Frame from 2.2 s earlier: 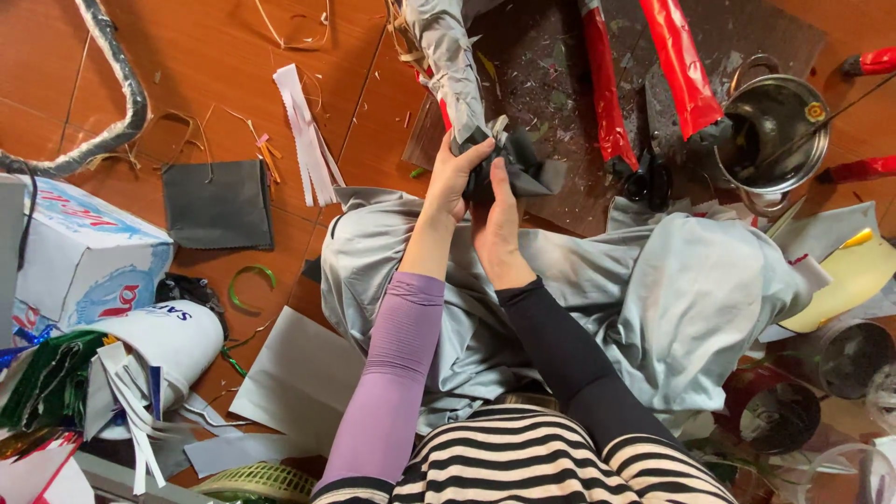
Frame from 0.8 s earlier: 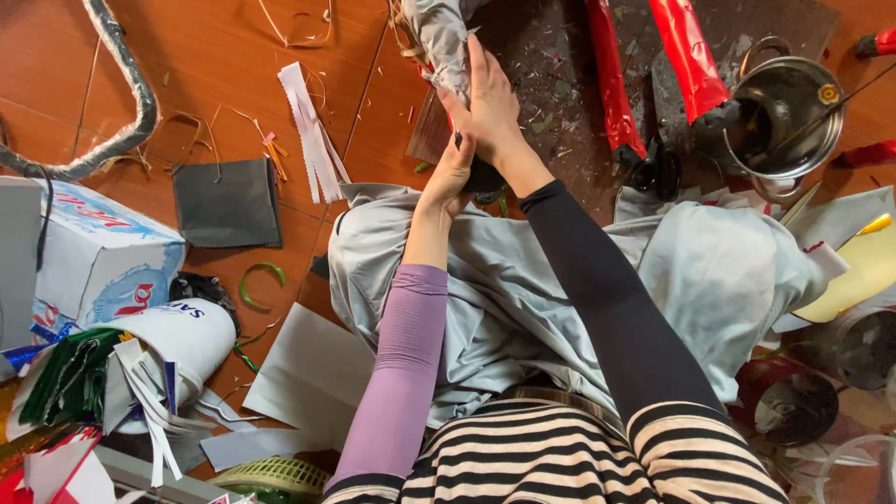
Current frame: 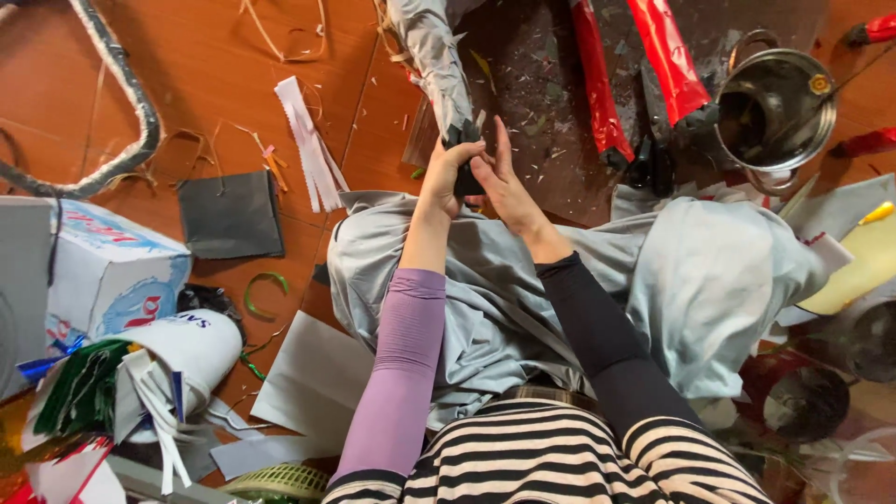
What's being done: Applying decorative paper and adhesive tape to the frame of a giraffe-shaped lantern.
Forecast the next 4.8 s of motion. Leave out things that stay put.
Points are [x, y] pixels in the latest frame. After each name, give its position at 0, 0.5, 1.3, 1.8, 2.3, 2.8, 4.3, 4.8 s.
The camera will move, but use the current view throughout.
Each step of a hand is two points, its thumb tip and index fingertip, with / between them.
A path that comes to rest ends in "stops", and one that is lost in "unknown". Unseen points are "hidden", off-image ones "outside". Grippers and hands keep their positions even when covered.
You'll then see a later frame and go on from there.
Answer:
giraffe-shaped lantern frame: [431, 35] outside outside outside outside outside [443, 25] outside
black paper piece: [466, 161] [471, 159] [429, 167] [429, 162] [427, 165] [428, 168] [458, 169] [462, 173]
red tape strip with white backing: [829, 253] [829, 253] [829, 253] [773, 290] [770, 285] [779, 284] [680, 316] [605, 306]
tape strip with white backing: hidden hidden hidden hidden hidden hidden [763, 360] [723, 362]
left hand: [479, 144]/[472, 123] [480, 148]/[476, 126] [438, 144]/[438, 150] [436, 141]/[439, 148] [433, 141]/[438, 150] [435, 145]/[438, 151] [472, 146]/[470, 142] [473, 152]/[473, 147]
right hand: [477, 160]/[498, 120] [461, 190]/[497, 127] [583, 251]/[583, 247] [739, 330]/[743, 322] [717, 334]/[716, 327] [748, 331]/[761, 327] [655, 301]/[679, 274] [597, 287]/[593, 285]

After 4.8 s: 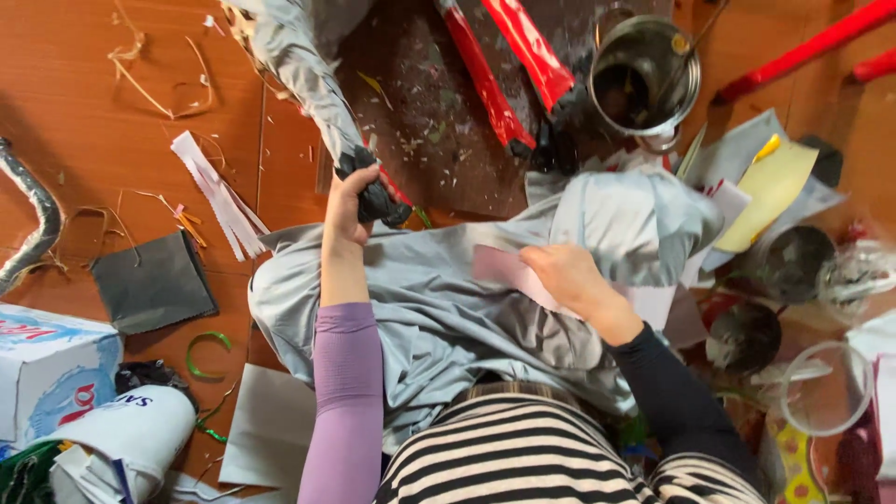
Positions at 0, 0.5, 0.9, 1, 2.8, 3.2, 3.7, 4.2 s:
giraffe-shaped lantern frame: [287, 28] outside outside outside outside outside outside outside
black paper piece: [370, 189] [372, 190] [376, 177] [376, 182] [382, 170] [389, 175] [398, 178] [399, 181]
red tape strip with white backing: [539, 280] [528, 279] [610, 157] [632, 115] [628, 9] [469, 195] [459, 173] [465, 169]
tape strip with white backing: [647, 305] [486, 306] stops
left hand: [373, 167]/[373, 161] [368, 165]/[356, 152] [370, 169]/[355, 150] [367, 170]/[352, 150] [371, 167]/[352, 147] [362, 160]/[365, 140] [340, 143]/[361, 130] [322, 150]/[337, 148]
right hand: [527, 265]/[523, 264] [527, 262]/[516, 238] [602, 148]/[611, 143] [626, 101]/[645, 96] [583, 133]/[562, 113] [377, 184]/[354, 158] [374, 186]/[358, 158] [362, 201]/[330, 181]

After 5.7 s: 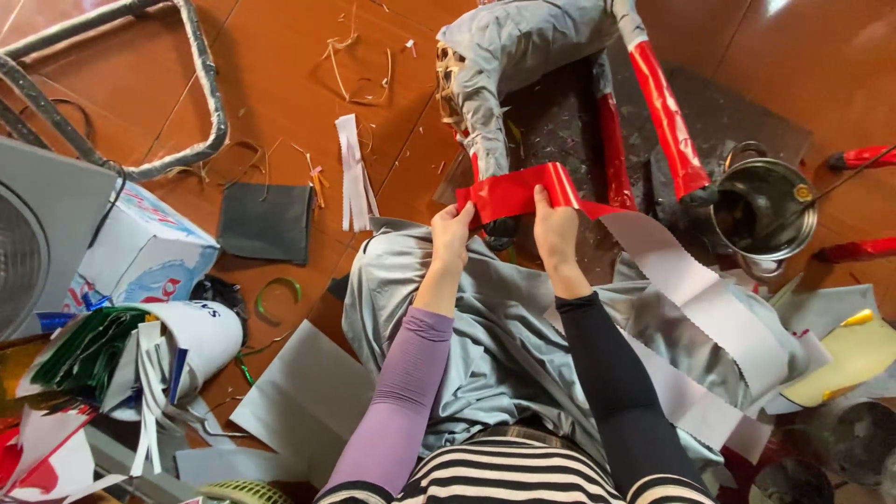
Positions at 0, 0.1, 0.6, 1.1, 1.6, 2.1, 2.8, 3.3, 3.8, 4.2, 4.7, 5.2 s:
giraffe-shaped lantern frame: [539, 39] [539, 39] [539, 39] [539, 39] [522, 37] [527, 46] [498, 105] [546, 46] [551, 39] [557, 38] [556, 44] [549, 57]
black paper piece: [500, 234] [500, 234] [500, 234] hidden hidden hidden hidden hidden [510, 230] [517, 223] [516, 242] [514, 243]
red tape strip with white backing: [581, 203] [581, 203] [574, 206] [574, 196] [572, 198] [572, 197] [570, 211] [605, 240] [499, 201] [484, 190] [440, 181] [528, 123]
left hand: [470, 200]/[478, 202] [472, 202]/[479, 203] [466, 196]/[449, 189] [486, 199]/[479, 186] [526, 209]/[517, 193] [517, 214]/[503, 197] [483, 197]/[519, 202] [497, 194]/[485, 178] [458, 189]/[451, 195] [487, 195]/[488, 197] [442, 177]/[438, 176] [547, 167]/[543, 151]
right hand: [541, 187]/[541, 203] [539, 187]/[539, 199] [534, 190]/[536, 194] [543, 187]/[542, 196] [548, 192]/[546, 186] [598, 208]/[589, 215] [502, 189]/[545, 162] [496, 190]/[496, 184] [494, 181]/[493, 169] [498, 172]/[501, 154] [500, 189]/[512, 169] [515, 197]/[519, 194]

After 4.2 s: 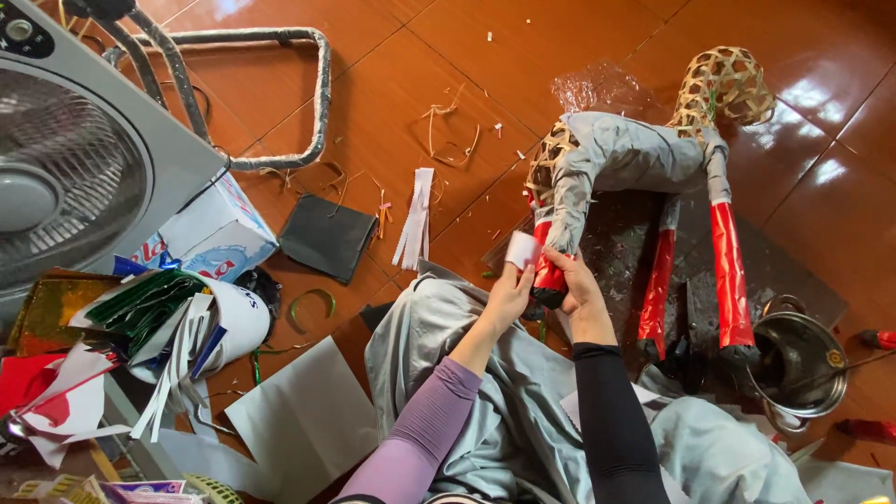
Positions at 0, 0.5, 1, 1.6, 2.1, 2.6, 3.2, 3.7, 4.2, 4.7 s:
giraffe-shaped lantern frame: [633, 154] [631, 157] [625, 164] [626, 163] [622, 163] [597, 166] [621, 170] [618, 166] [608, 149] [607, 152]
black paper piece: [549, 298] [543, 315] [541, 315] [538, 316] [536, 321] [536, 316] [527, 327] [526, 325] [534, 322] [542, 318]
red tape strip with white backing: [529, 259] [494, 238] [593, 217] [543, 241] [618, 277] [606, 278] [501, 204] [622, 269] [598, 263] [530, 249]
left hand: [532, 264]/[529, 266] [498, 235]/[493, 233] [599, 260]/[598, 245] [570, 285]/[556, 253] [564, 287]/[547, 257] [561, 284]/[543, 247] [520, 202]/[491, 163] [558, 269]/[531, 227] [553, 272]/[533, 243] [549, 238]/[502, 204]
right hand: [548, 248]/[554, 233] [545, 264]/[559, 249] [555, 275]/[559, 273] [575, 285]/[572, 276] [615, 302]/[604, 301] [549, 241]/[536, 253] [536, 262]/[564, 244] [569, 269]/[567, 265] [556, 249]/[560, 254] [548, 232]/[540, 232]

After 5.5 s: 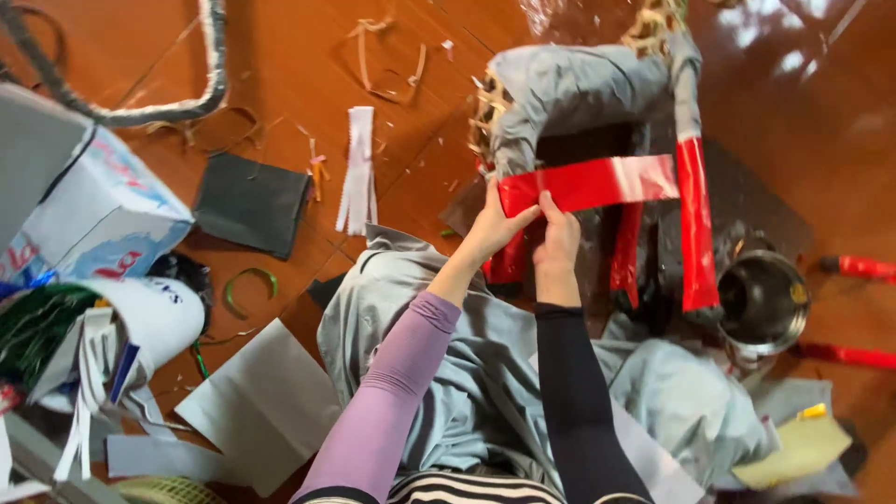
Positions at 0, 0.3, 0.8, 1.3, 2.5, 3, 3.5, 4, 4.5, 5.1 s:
giraffe-shaped lantern frame: [581, 87] [576, 80] [580, 87] [578, 97] [575, 98] [627, 40] outside [533, 35] [527, 35] [536, 36]
black paper piece: [505, 290] [499, 291] [497, 295] [491, 297] [503, 308] [585, 232] [564, 328] [541, 341] [541, 351] [605, 352]
red tape strip with white backing: [581, 185] [513, 191] [485, 189] [496, 191] [511, 224] [600, 123] [579, 188] [542, 209] [539, 225] [589, 242]
left hand: [533, 207]/[493, 171] [529, 207]/[491, 173] [521, 178]/[475, 141] [510, 140]/[497, 104] [504, 112]/[496, 111] [501, 181]/[497, 162] [480, 280]/[467, 217] [453, 295]/[428, 234] [467, 276]/[414, 210] [472, 266]/[447, 211]
right hand: [547, 192]/[543, 192] [540, 190]/[537, 190] [522, 152]/[499, 154] [511, 194]/[489, 194] [508, 235]/[496, 228] [602, 211]/[583, 178] [591, 316]/[587, 249] [548, 327]/[555, 257] [540, 188]/[651, 120] [569, 189]/[644, 75]

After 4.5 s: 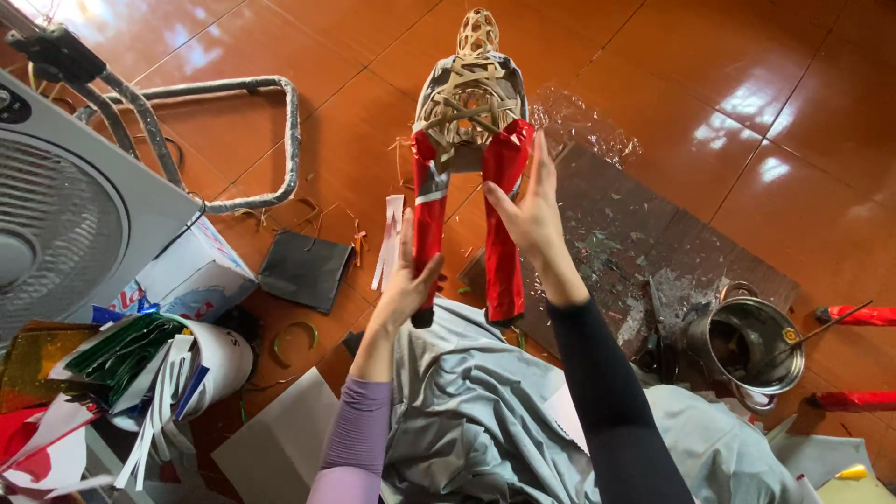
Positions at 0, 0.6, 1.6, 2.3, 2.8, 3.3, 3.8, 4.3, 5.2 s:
giraffe-shaped lantern frame: [473, 105] [480, 108] [482, 92] [456, 119] [456, 119] [456, 119] [454, 93] [456, 89] [470, 138]
black paper piece: [504, 323] [558, 325] hidden [500, 281] [500, 281] [500, 281] [494, 290] hidden hidden
red tape strip with white backing: [503, 238] [544, 252] [513, 210] [496, 197] [496, 197] [496, 197] [489, 202] [489, 198] [497, 208]
left hand: [442, 259]/[406, 213] [451, 267]/[429, 216] [444, 271]/[427, 234] [341, 270]/[342, 260] [322, 292]/[334, 300] [360, 284]/[367, 279] [416, 261]/[414, 246] [429, 253]/[429, 244] [413, 278]/[410, 259]
right hand: [489, 190]/[544, 135] [509, 191]/[536, 113] [499, 284]/[514, 244] [520, 346]/[513, 336] [517, 347]/[509, 338] [450, 472]/[427, 451] [513, 316]/[503, 310] [477, 269]/[482, 247] [501, 286]/[513, 254]

